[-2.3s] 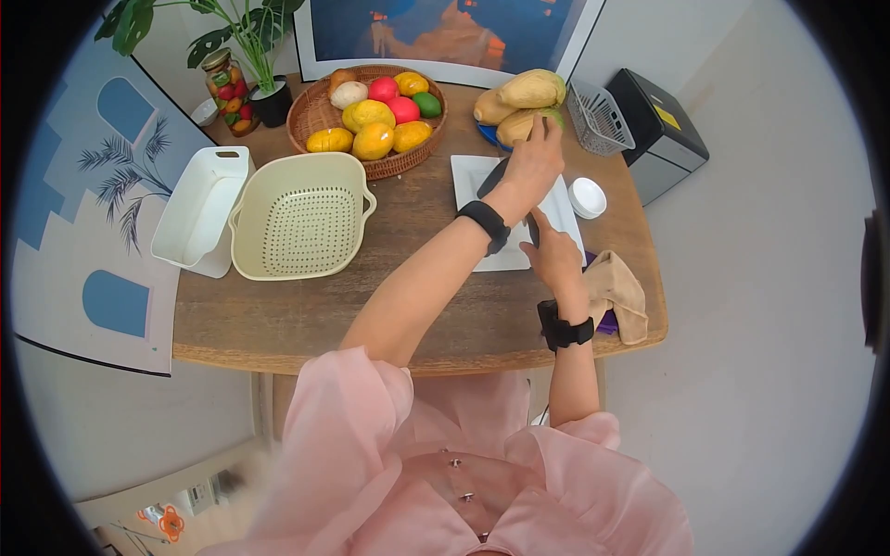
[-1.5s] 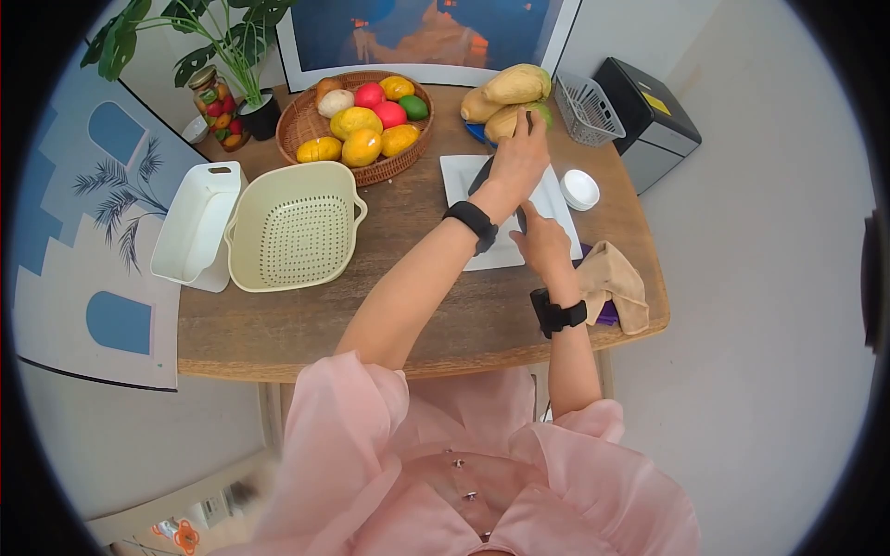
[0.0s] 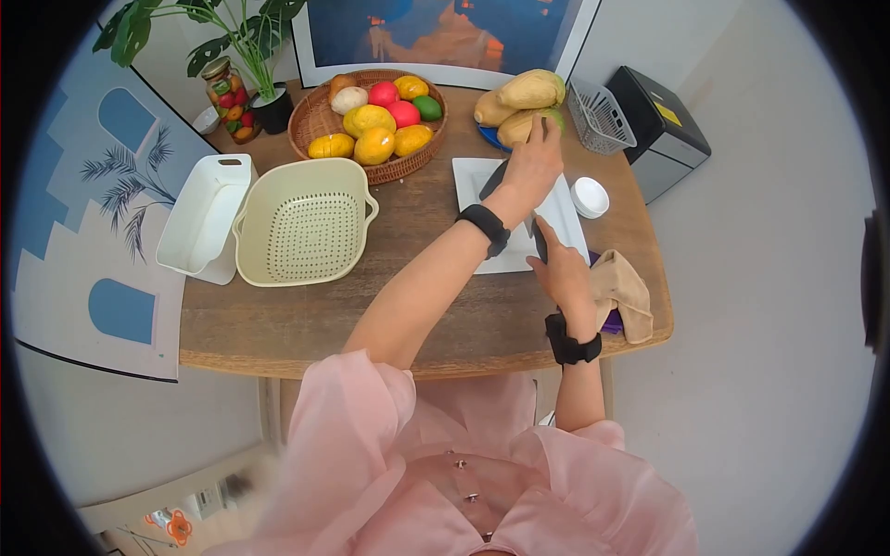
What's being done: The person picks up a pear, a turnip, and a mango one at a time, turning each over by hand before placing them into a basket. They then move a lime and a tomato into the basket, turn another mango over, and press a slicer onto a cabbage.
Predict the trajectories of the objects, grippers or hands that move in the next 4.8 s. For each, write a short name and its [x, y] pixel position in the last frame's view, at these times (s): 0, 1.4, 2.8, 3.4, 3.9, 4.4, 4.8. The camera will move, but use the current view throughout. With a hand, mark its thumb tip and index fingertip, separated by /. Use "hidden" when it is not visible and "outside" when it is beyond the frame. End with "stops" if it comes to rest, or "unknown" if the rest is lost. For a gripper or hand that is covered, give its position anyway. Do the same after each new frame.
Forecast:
black-handled knife: [538, 236] [534, 228] [530, 227] [531, 223] stops
left hand: [538, 161]/[547, 130] [540, 159]/[547, 130] [538, 163]/[547, 130] [536, 156]/[547, 125] [532, 157]/[547, 125] [539, 158]/[557, 123] [507, 161]/[519, 120]
right hand: [533, 261]/[543, 217] [528, 251]/[539, 209] stops

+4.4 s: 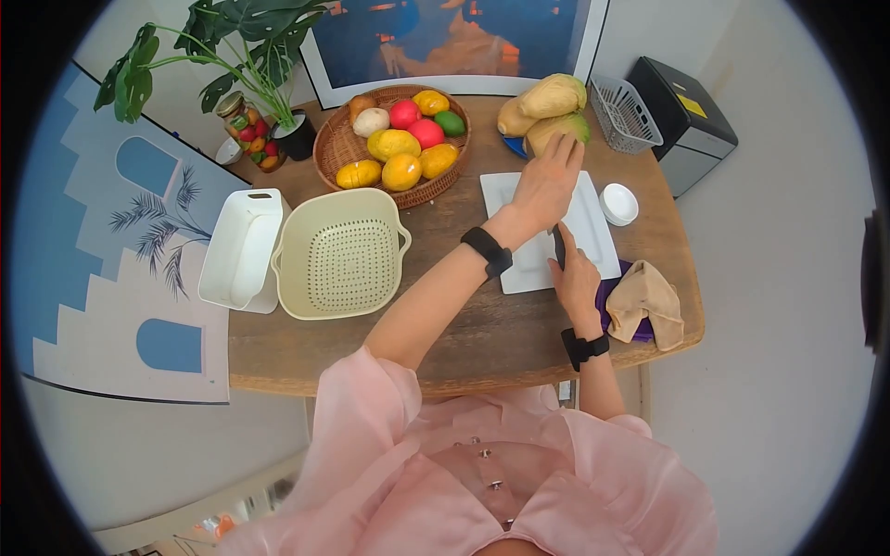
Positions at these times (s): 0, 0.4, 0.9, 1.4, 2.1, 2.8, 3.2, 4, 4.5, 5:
cream plastic colander basket: [341, 254] [341, 254] [341, 254] [341, 254] [341, 254] [341, 254] [341, 254] [341, 254] [342, 256] [363, 250]
long yellow mango: [402, 171] [402, 171] [402, 171] [403, 170] [361, 192] [354, 239] stops
speckled yellow mango: [399, 145] [399, 145] [399, 145] [399, 145] [399, 145] [402, 172] [403, 166] [350, 209] [400, 269] [400, 269]
left hand: [563, 181]/[579, 145] [531, 188]/[540, 145] [399, 175]/[395, 160] [409, 185]/[410, 148] [361, 205]/[340, 174] [403, 189]/[389, 168] [413, 184]/[388, 151] [354, 234]/[343, 190] [392, 227]/[375, 221] [436, 236]/[410, 241]
right hand: [555, 264]/[565, 223] [557, 267]/[569, 230] [507, 283]/[513, 263] [483, 319]/[487, 295] [486, 323]/[487, 302] stops

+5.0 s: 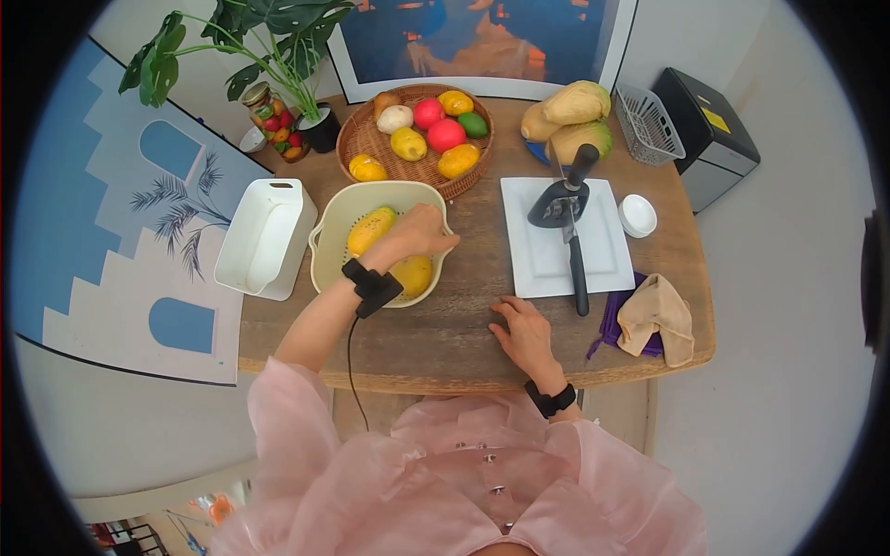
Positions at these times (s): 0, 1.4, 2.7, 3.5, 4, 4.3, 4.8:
golden mango: [367, 168] [399, 226] [409, 213] stops
golden mango: [459, 160] [459, 160] [400, 206] [381, 264] stops
pale yellow mango: [407, 143] [407, 143] [407, 143] [416, 146] [407, 147] [403, 150] [408, 206]
left hand: [452, 236]/[426, 240] [416, 216]/[416, 187] [381, 226]/[412, 187] [415, 161]/[426, 133] [405, 164]/[398, 137] [399, 166]/[392, 138] [394, 216]/[410, 184]

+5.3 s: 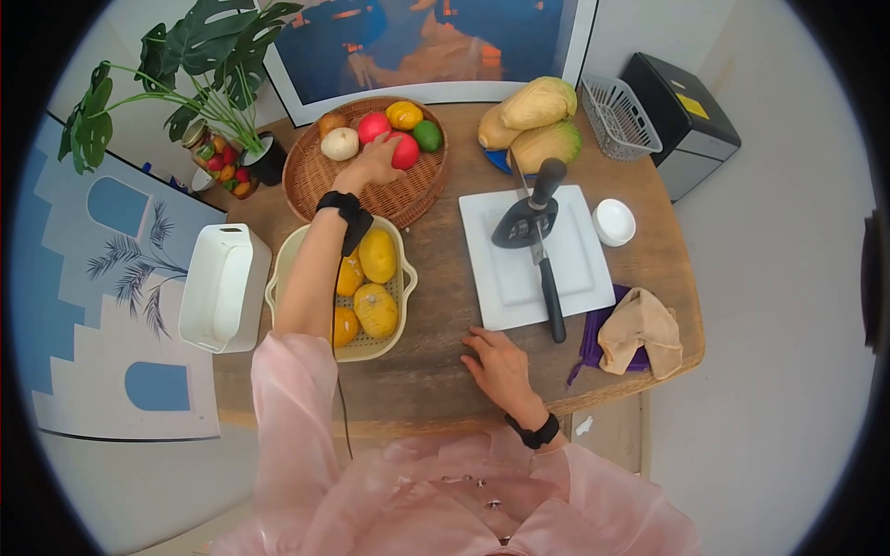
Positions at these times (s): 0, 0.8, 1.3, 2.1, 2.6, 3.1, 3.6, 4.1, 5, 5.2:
red tomato: [402, 150] [387, 177] [344, 315] [345, 325] stops
red tomato: [374, 128] [374, 128] [374, 128] [374, 128] [374, 128] [374, 128] [381, 165] [343, 176] [313, 239] [313, 239]
green lime: [428, 135] [428, 135] [428, 135] [432, 135] [420, 153] [346, 285] stops
left hand: [403, 175]/[401, 137] [382, 205]/[379, 161] [345, 289]/[347, 246] [428, 161]/[426, 126] [413, 168]/[420, 138] [343, 278]/[349, 241] [376, 188]/[379, 147] [342, 195]/[343, 153] [350, 171]/[348, 131] [351, 170]/[351, 126]

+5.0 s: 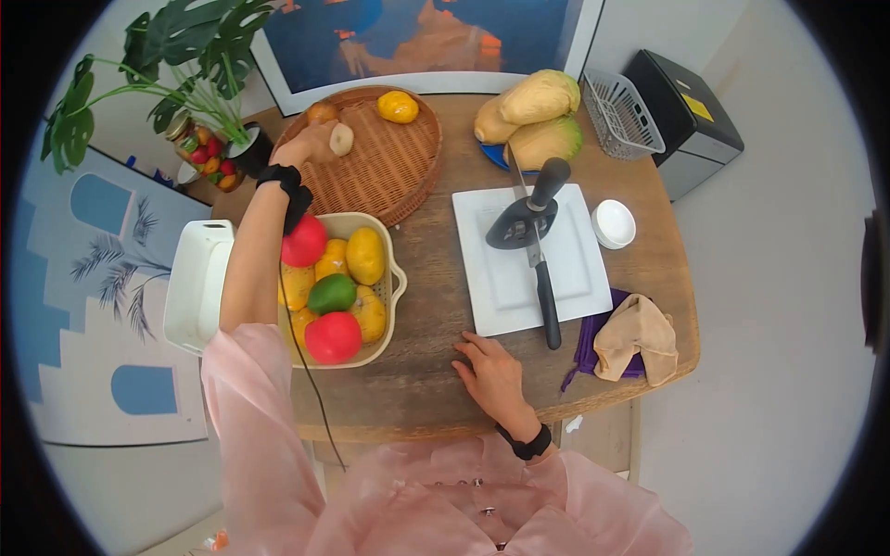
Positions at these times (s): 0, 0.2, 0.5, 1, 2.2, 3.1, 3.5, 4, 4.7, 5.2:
white turnip: [338, 139] [340, 139] [334, 150] [331, 152] [326, 242] stops
brown pear: [321, 113] [321, 113] [321, 113] [321, 113] [321, 113] [328, 114] [320, 141] [324, 130] [278, 310] [267, 314]
left hand: [338, 165]/[337, 122] [339, 163]/[340, 117] [331, 166]/[330, 124] [330, 168]/[336, 133] [336, 248]/[326, 218] [330, 141]/[324, 99] [333, 142]/[325, 108] [343, 134]/[334, 117] [282, 295]/[265, 259] [361, 180]/[356, 144]

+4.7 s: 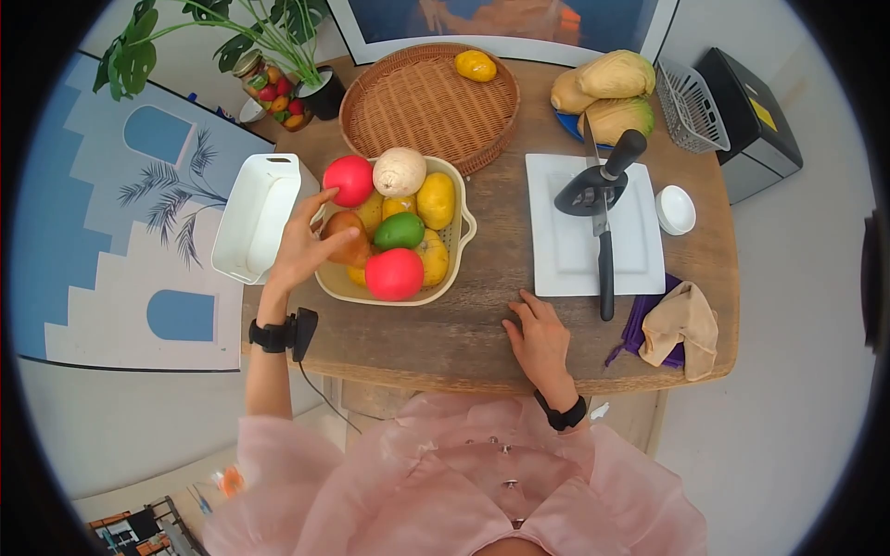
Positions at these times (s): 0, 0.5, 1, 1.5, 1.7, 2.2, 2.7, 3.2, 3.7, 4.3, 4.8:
small golden mango: [476, 65] [476, 65] [482, 66] [461, 67] [449, 67] [448, 101] [495, 111] [496, 96] [502, 96] [498, 107] [394, 171]
left hand: [350, 225]/[335, 189] [442, 125]/[438, 91] [468, 85]/[486, 57] [471, 93]/[466, 60] [463, 89]/[457, 61] [463, 112]/[444, 93] [487, 137]/[472, 108] [482, 113]/[487, 82] [502, 112]/[493, 79] [492, 124]/[499, 88] [389, 208]/[412, 136]

